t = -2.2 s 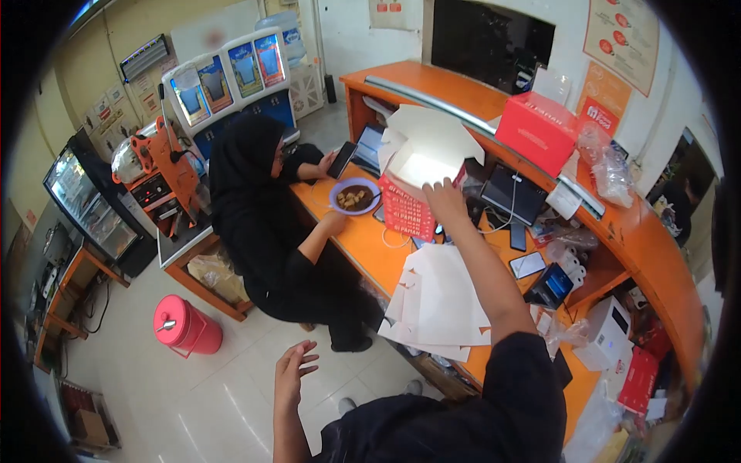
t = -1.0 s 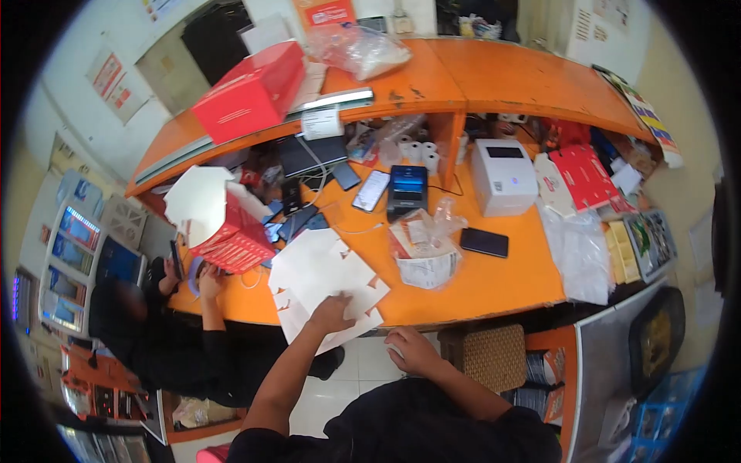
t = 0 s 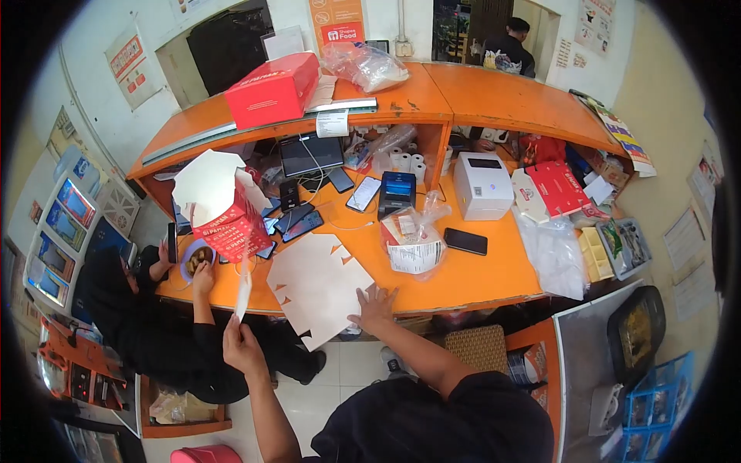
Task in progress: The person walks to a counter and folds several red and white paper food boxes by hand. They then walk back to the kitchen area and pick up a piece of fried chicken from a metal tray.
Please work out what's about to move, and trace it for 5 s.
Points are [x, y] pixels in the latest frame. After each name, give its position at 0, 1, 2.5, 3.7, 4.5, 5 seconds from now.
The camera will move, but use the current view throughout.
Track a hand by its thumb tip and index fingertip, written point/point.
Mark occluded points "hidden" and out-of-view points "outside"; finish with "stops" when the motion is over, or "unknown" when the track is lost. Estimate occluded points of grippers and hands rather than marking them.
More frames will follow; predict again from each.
red and white paper food box: [243, 289] [289, 423] [267, 422] [284, 410] [318, 424] [326, 430]
left hand: [240, 328]/[236, 320] [309, 425]/[297, 412] [273, 428]/[259, 411] [287, 433]/[269, 420] [310, 441]/[298, 429] [315, 434]/[304, 419]
right hand: [350, 317]/[360, 289] [326, 427]/[305, 409] [308, 448]/[299, 443] [318, 412]/[307, 418] [315, 420]/[307, 406] [319, 431]/[318, 418]

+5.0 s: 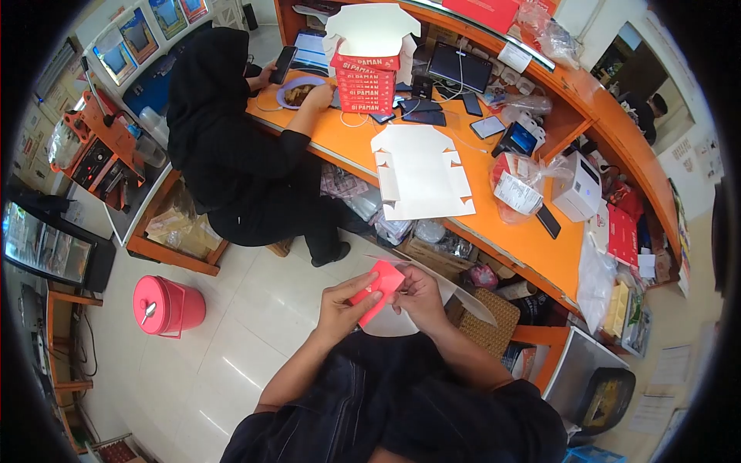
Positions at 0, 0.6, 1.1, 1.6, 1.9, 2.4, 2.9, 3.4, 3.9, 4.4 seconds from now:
red and white paper food box: [399, 295] [396, 286] [381, 229] [344, 28] [374, 32] stops
red and white paper food box: [421, 172] [421, 172] [421, 172] [421, 172] [421, 172] [421, 172] [419, 171] [418, 172] [416, 167] [412, 160]
left hand: [378, 297]/[376, 275] [378, 284]/[370, 265] [336, 237]/[334, 231] [301, 224]/[305, 217] [293, 304]/[296, 298] [311, 249]/[302, 245] [297, 271]/[284, 264] [254, 287]/[239, 280] [260, 296]/[242, 290] [274, 301]/[260, 292]
right hand: [388, 295]/[390, 281] [402, 269]/[418, 280] [392, 261]/[391, 254] [372, 66]/[365, 58] [382, 61]/[384, 50] [428, 222]/[416, 194] [434, 215]/[419, 190] [426, 217]/[417, 190] [424, 216]/[416, 198] [429, 175]/[424, 170]

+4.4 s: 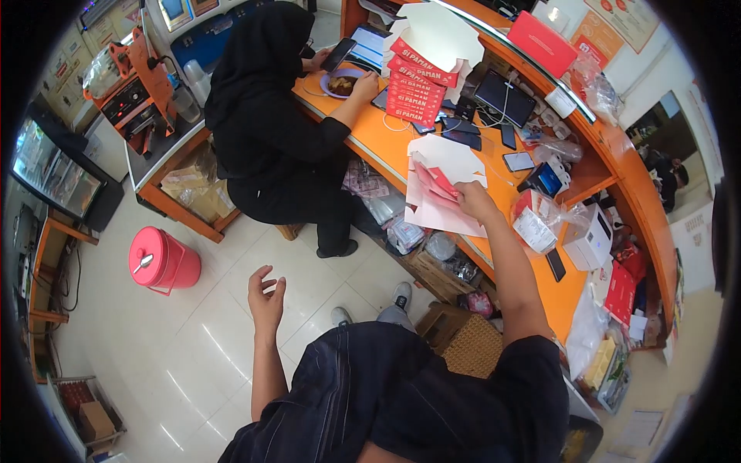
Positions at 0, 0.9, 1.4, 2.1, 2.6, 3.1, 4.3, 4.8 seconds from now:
red and white paper food box: [446, 176] [465, 171] [487, 211] [497, 178] [465, 266] [461, 271] [454, 253] [454, 255]
left hand: [283, 280]/[270, 268] [285, 288]/[273, 275] [398, 259]/[396, 241] [466, 221]/[469, 224] [447, 254]/[439, 248] [446, 243]/[447, 246] [435, 260]/[438, 252] [433, 253]/[427, 252]
right hand: [459, 194]/[455, 188] [464, 213]/[476, 198] [467, 224]/[486, 216] [489, 248]/[467, 241] [491, 266]/[481, 259] [495, 271]/[494, 259] [412, 285]/[417, 266] [423, 301]/[424, 280]

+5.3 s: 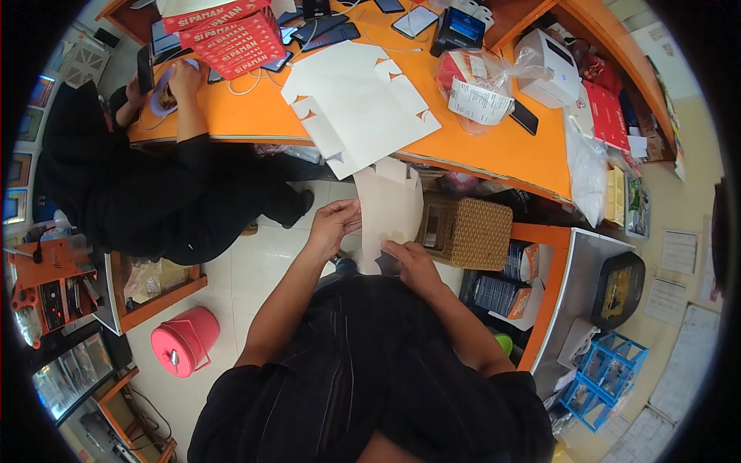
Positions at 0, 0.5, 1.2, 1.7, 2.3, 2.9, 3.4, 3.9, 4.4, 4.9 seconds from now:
red and white paper food box: [388, 214] [358, 218] [357, 219] [375, 232] [369, 238] [424, 225] [420, 206] [363, 252] [319, 203] [349, 252]
left hand: [355, 201]/[359, 203] [369, 228]/[376, 228] [368, 223]/[373, 222] [348, 228]/[340, 227] [355, 235]/[347, 242] [308, 238]/[296, 240] [302, 243]/[302, 240] [328, 257]/[339, 239] [300, 235]/[296, 225] [305, 272]/[312, 234]
right hand: [403, 264]/[386, 243] [380, 239]/[380, 227] [385, 227]/[378, 227] [373, 252]/[368, 238] [385, 255]/[380, 246] [464, 230]/[465, 230] [458, 211]/[458, 203] [418, 291]/[440, 278] [408, 219]/[403, 193] [396, 301]/[359, 302]

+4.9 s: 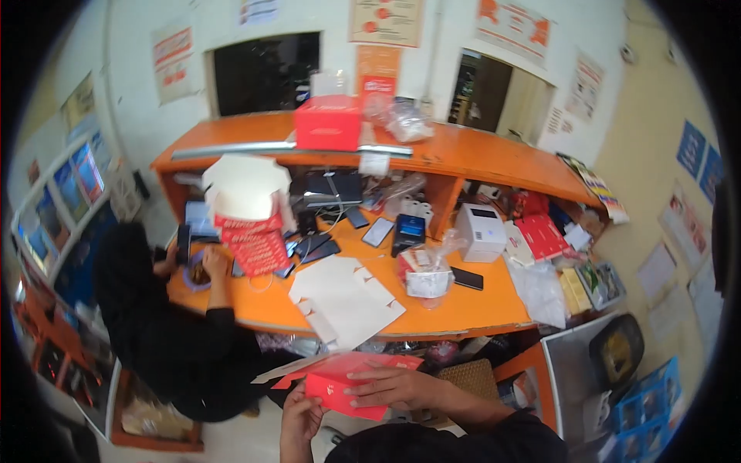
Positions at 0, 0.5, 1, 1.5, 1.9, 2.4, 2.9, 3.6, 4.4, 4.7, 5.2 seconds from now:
red and white paper food box: [347, 380] [417, 347] [437, 351] [418, 344] [407, 337] [382, 324] [422, 348] [431, 353] [416, 355] [400, 358] [258, 298]
left hand: [319, 397]/[322, 376] [431, 350]/[428, 336] [454, 356]/[450, 340] [390, 352]/[387, 344] [403, 343]/[398, 331] [398, 347]/[362, 336] [420, 354]/[414, 344] [437, 363]/[429, 347] [409, 369]/[408, 356] [387, 372]/[379, 362] [217, 379]/[228, 369]
right hand: [382, 406]/[356, 401] [464, 372]/[461, 352] [482, 366]/[483, 337] [454, 368]/[458, 347] [429, 365]/[445, 338] [433, 343]/[445, 312] [444, 335]/[420, 339] [436, 354]/[426, 342] [436, 349]/[440, 356] [391, 361]/[405, 369] [300, 323]/[292, 321]

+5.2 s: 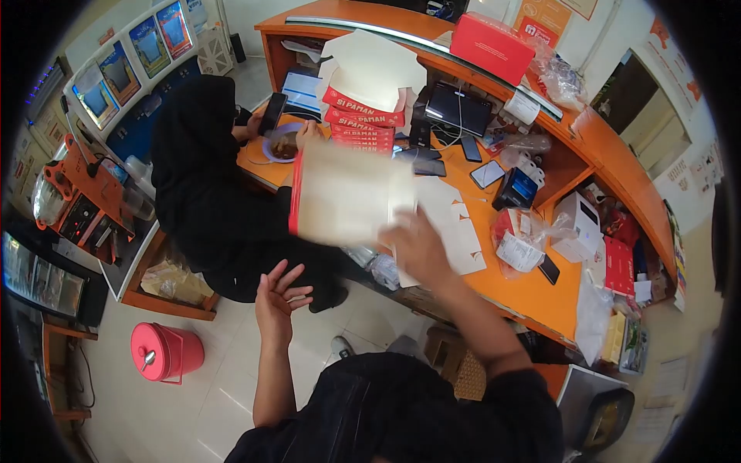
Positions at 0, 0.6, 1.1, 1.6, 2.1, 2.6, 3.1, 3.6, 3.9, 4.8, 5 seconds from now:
red and white paper food box: [353, 194] [371, 74] [369, 85] stops
red and white paper food box: [440, 231] [440, 231] [440, 231] [428, 227] [428, 224] [429, 224] [431, 229] [507, 217] [500, 205] [383, 303] [377, 298]
pile of flat white box blanks: [440, 234] [440, 234] [440, 234] [440, 234] [440, 234] [440, 234] [440, 234] [416, 251] [422, 242] [413, 234] [413, 234]
left hand: [271, 275]/[288, 265] [285, 350]/[293, 338] [323, 319]/[320, 311] [348, 310]/[337, 298] [337, 319]/[327, 307] [327, 321]/[317, 309] [348, 308]/[345, 298] [406, 286]/[409, 288] [410, 276]/[423, 296] [314, 317]/[316, 301] [309, 292]/[301, 286]
right hand: [397, 243]/[389, 238] [390, 96]/[388, 90] [437, 283]/[421, 254] [438, 272]/[427, 255] [440, 273]/[425, 249] [447, 248]/[440, 246] [466, 253]/[463, 242] [517, 267]/[520, 259] [516, 292]/[519, 282] [455, 298]/[466, 274] [434, 301]/[430, 281]

